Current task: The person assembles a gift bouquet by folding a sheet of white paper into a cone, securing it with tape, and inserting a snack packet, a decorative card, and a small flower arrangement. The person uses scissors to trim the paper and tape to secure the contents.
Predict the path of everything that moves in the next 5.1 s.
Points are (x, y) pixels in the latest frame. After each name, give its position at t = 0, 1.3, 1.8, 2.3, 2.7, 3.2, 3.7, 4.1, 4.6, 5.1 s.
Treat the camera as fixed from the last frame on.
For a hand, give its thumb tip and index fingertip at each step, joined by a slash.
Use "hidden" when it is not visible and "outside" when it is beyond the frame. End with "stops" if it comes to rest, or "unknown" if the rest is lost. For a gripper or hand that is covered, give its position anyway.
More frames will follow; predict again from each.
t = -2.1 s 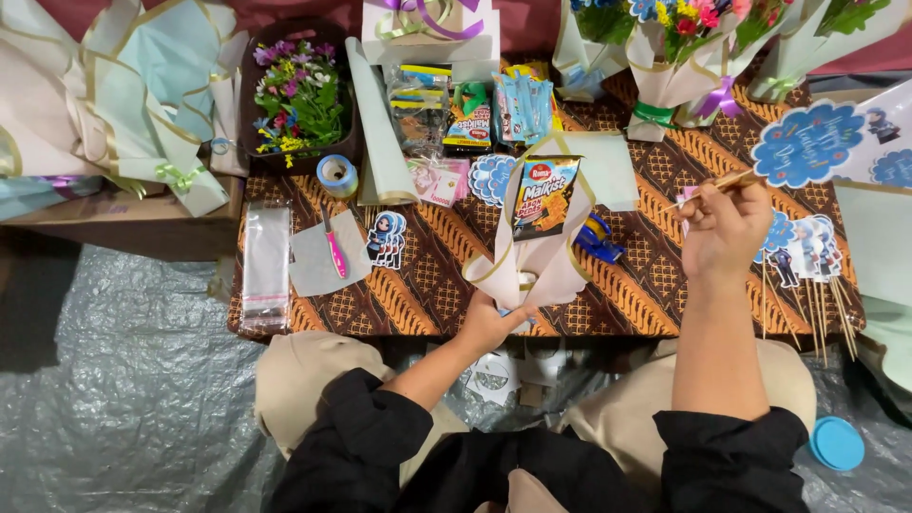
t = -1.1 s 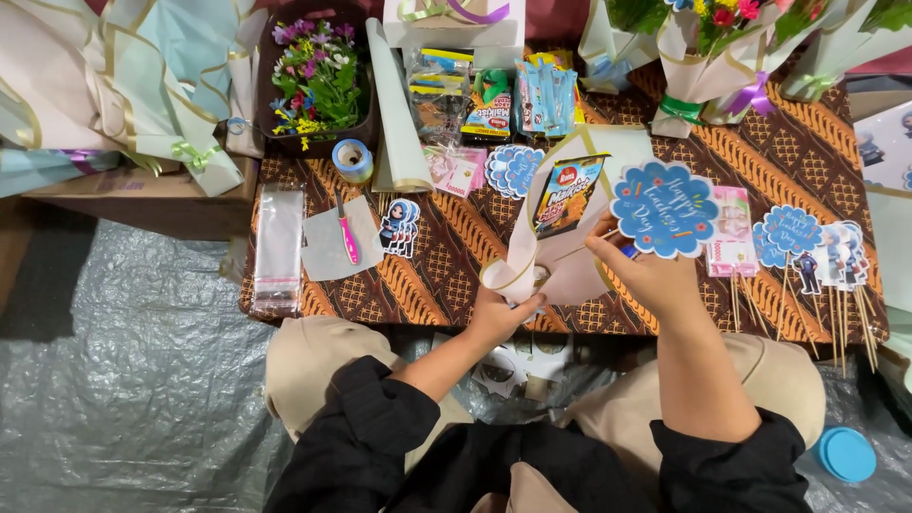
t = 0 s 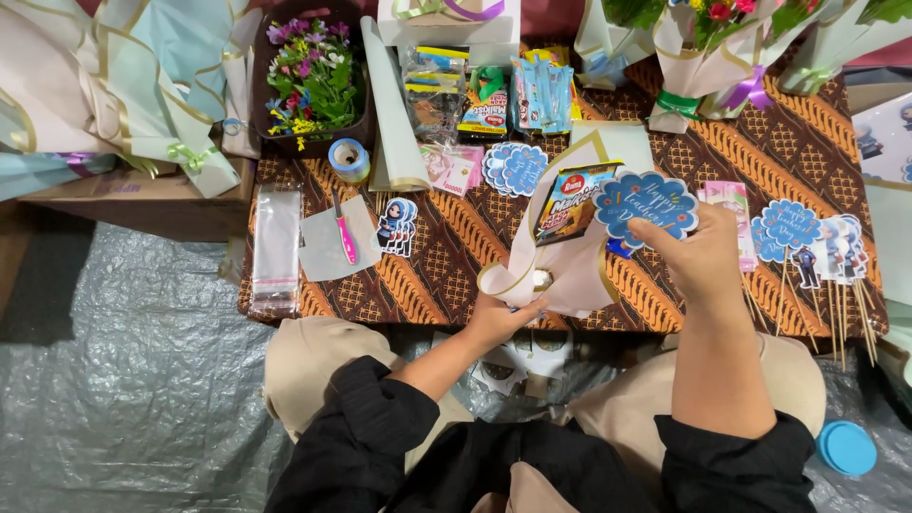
blue Happy Teachers' Day card on a stick: (646, 208) (643, 217) (642, 217) (637, 218) (637, 221) (631, 228) (632, 215) (629, 215) (625, 215) (619, 217)
right hand: (618, 220)/(637, 222) (629, 220)/(642, 241) (628, 223)/(635, 238) (627, 226)/(633, 239) (630, 219)/(638, 240) (616, 228)/(626, 243) (619, 215)/(641, 240) (617, 213)/(637, 239) (614, 213)/(633, 236) (609, 217)/(624, 232)

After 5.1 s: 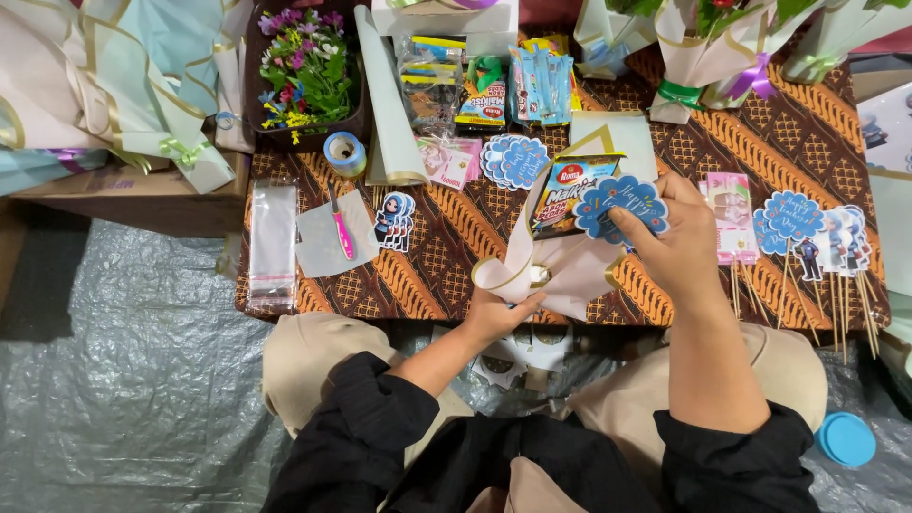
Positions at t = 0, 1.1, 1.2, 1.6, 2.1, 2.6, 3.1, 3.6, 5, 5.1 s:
pink paper bouquet cone with snack packet: (553, 251) (550, 251) (551, 251) (549, 251) (548, 248) (547, 246) (546, 244) (543, 241) (543, 234) (551, 240)
blue Happy Teachers' Day card on a stick: (620, 211) (610, 215) (609, 215) (607, 215) (602, 217) (603, 214) (601, 211) (595, 203) (593, 194) (602, 207)
left hand: (546, 300)/(529, 265) (544, 306)/(527, 268) (543, 306)/(526, 268) (543, 306)/(528, 270) (543, 303)/(529, 269) (541, 300)/(527, 270) (545, 308)/(529, 271) (544, 309)/(528, 267) (554, 306)/(542, 272) (552, 311)/(544, 278)
right hand: (610, 211)/(625, 226) (597, 219)/(617, 235) (598, 217)/(618, 235) (595, 216)/(618, 238) (587, 220)/(610, 241) (608, 211)/(624, 231) (627, 201)/(642, 192) (633, 206)/(644, 196) outside outside

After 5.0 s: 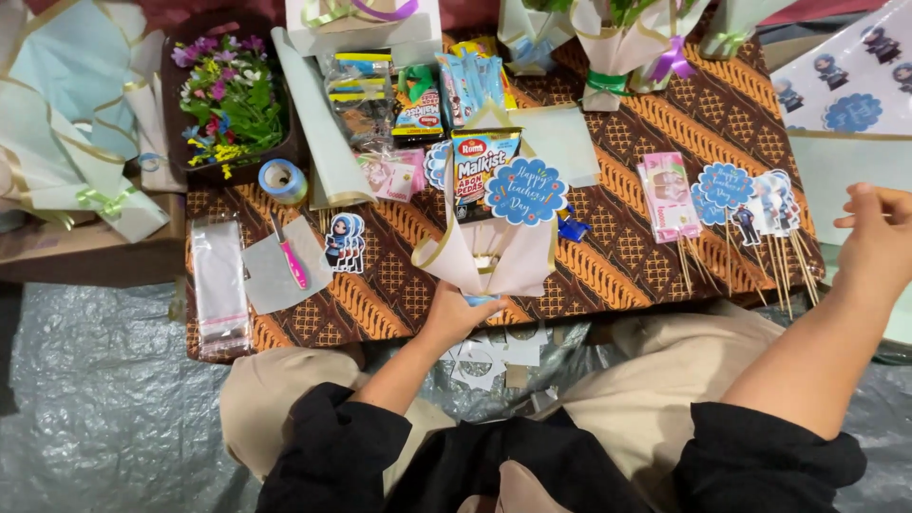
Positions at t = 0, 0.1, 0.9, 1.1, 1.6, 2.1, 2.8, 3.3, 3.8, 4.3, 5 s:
pink paper bouquet cone with snack packet: (484, 235) (494, 240) (493, 243) (491, 245) (493, 243) (489, 242) (491, 243) (494, 243) (497, 240) stops
blue Happy Teachers' Day card on a stick: (526, 191) (537, 202) (535, 211) (534, 210) (536, 208) (533, 208) (536, 207) (539, 209) (540, 207) (549, 207) (544, 212)
hijab girl cutout on a stick: hidden hidden hidden hidden hidden hidden hidden (788, 215) (788, 207) (871, 130) (805, 119)
right hand: (866, 193)/(863, 192) (841, 212)/(842, 206) (774, 261)/(779, 263) (785, 264)/(788, 268) (779, 263)/(784, 267) (765, 252)/(771, 254) (793, 242)/(806, 239) (783, 261)/(798, 263) (791, 254)/(806, 258) (813, 195)/(815, 194) (678, 144)/(682, 135)

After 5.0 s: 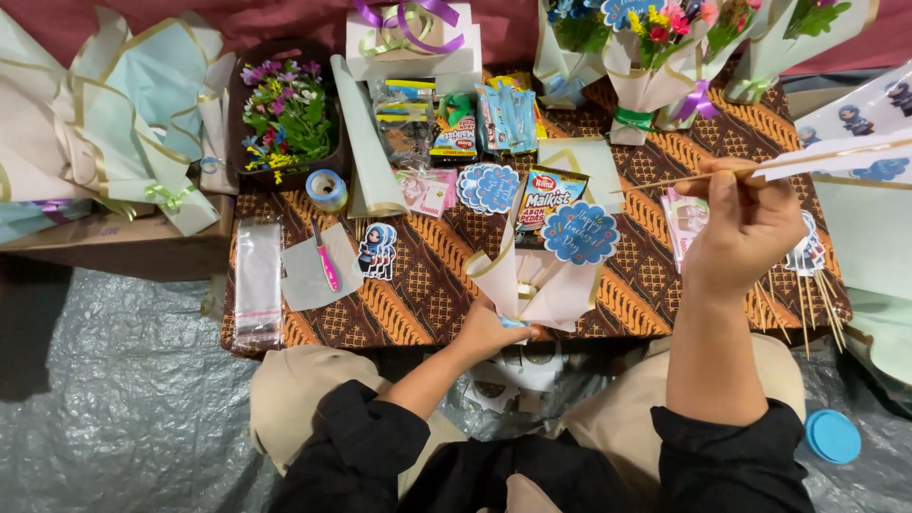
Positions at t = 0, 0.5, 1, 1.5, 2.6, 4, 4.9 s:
pink paper bouquet cone with snack packet: (539, 262) (528, 261) (522, 269) (518, 263) (515, 272) (508, 275) (505, 274)
blue Happy Teachers' Day card on a stick: (581, 234) (580, 232) (586, 237) (580, 251) (578, 236) (573, 247) (565, 243)
hijab girl cutout on a stick: (841, 157) (643, 197) (509, 223) (511, 230) (531, 201) (504, 212) (496, 218)
left hand: (533, 333)/(525, 296) (535, 337)/(517, 287) (532, 336)/(515, 287) (516, 320)/(500, 298) (503, 305)/(491, 303) (505, 305)/(488, 311) (510, 295)/(489, 307)
right hand: (722, 174)/(725, 166) (519, 239)/(534, 236) (512, 250)/(519, 249) (500, 268)/(507, 268) (512, 243)/(520, 244) (499, 262)/(505, 260) (499, 267)/(503, 264)

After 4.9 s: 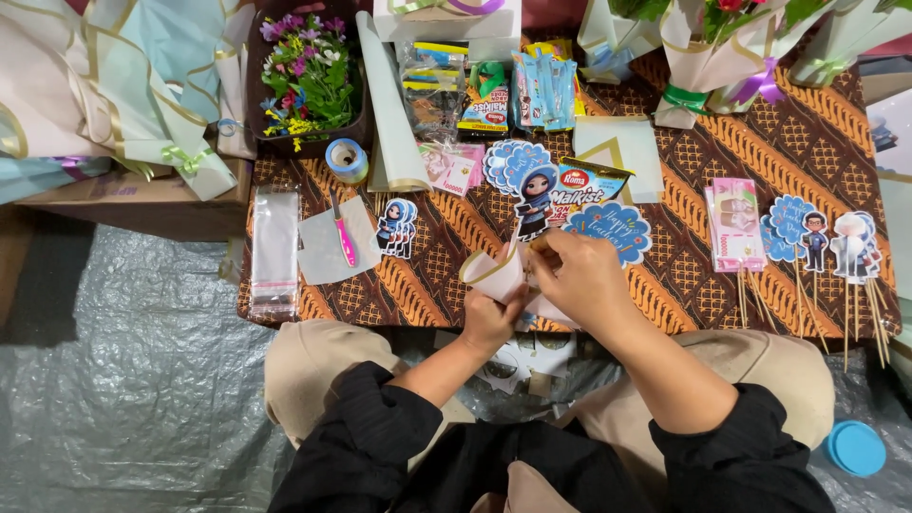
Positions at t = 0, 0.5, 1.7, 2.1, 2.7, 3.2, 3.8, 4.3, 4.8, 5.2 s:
blue Happy Teachers' Day card on a stick: (608, 232) (604, 228) (600, 226) (603, 222) (608, 223) (632, 232) (618, 231) (599, 232) (604, 242) (605, 241)
hijab girl cutout on a stick: (534, 201) (530, 204) (525, 205) (525, 200) (534, 204) (566, 223) (545, 224) (524, 227) (528, 236) (534, 230)
left hand: (543, 285)/(519, 295) (542, 276)/(517, 294) (537, 275)/(518, 289) (541, 289)/(517, 284) (541, 290)/(521, 281) (560, 291)/(539, 244) (540, 287)/(525, 280) (529, 288)/(521, 269) (527, 288)/(515, 272) (531, 290)/(518, 281)

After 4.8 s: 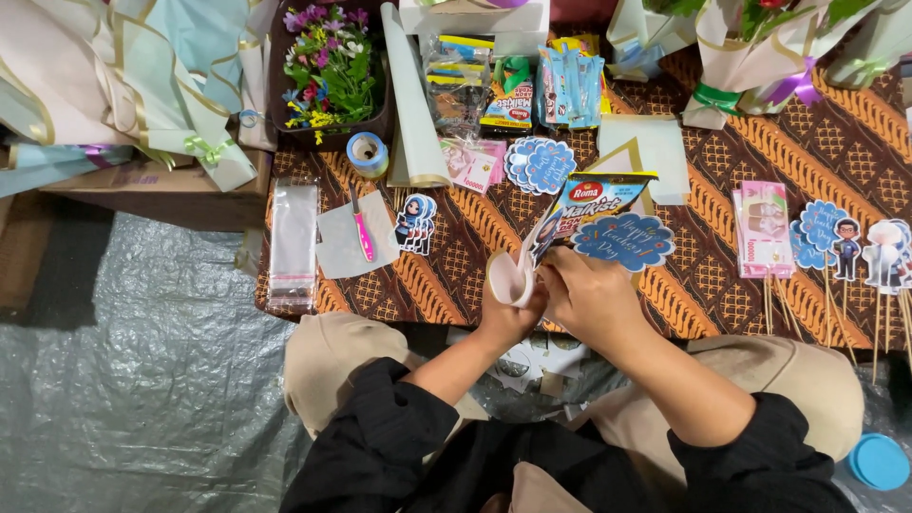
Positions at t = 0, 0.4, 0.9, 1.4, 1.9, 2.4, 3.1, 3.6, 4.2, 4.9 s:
pink paper bouquet cone with snack packet: (556, 254) (558, 255) (555, 254) (571, 276) (554, 268) (555, 270) (557, 268) stops
blue Happy Teachers' Day card on a stick: (624, 242) (626, 242) (624, 241) (633, 279) (640, 243) (647, 245) (643, 249) (624, 242) stops
hijab girl cutout on a stick: (546, 234) (553, 228) (544, 229) (674, 230) (629, 204) (636, 206) (600, 208) (559, 222) (543, 235) (544, 244)
left hand: (542, 287)/(530, 270) (548, 290)/(534, 279) (546, 289)/(533, 281) (558, 297)/(540, 286) (550, 296)/(522, 227) (552, 298)/(523, 234) (556, 301)/(526, 237) (555, 295)/(540, 245) (558, 297)/(544, 279) (566, 294)/(550, 288)
right hand: (545, 265)/(549, 265) (545, 264)/(553, 262) (537, 265)/(548, 260) (581, 257)/(605, 268) (570, 247)/(580, 253) (574, 248)/(588, 254) (567, 251)/(577, 258) (542, 265)/(551, 269) (540, 278)/(545, 275) (542, 286)/(547, 284)

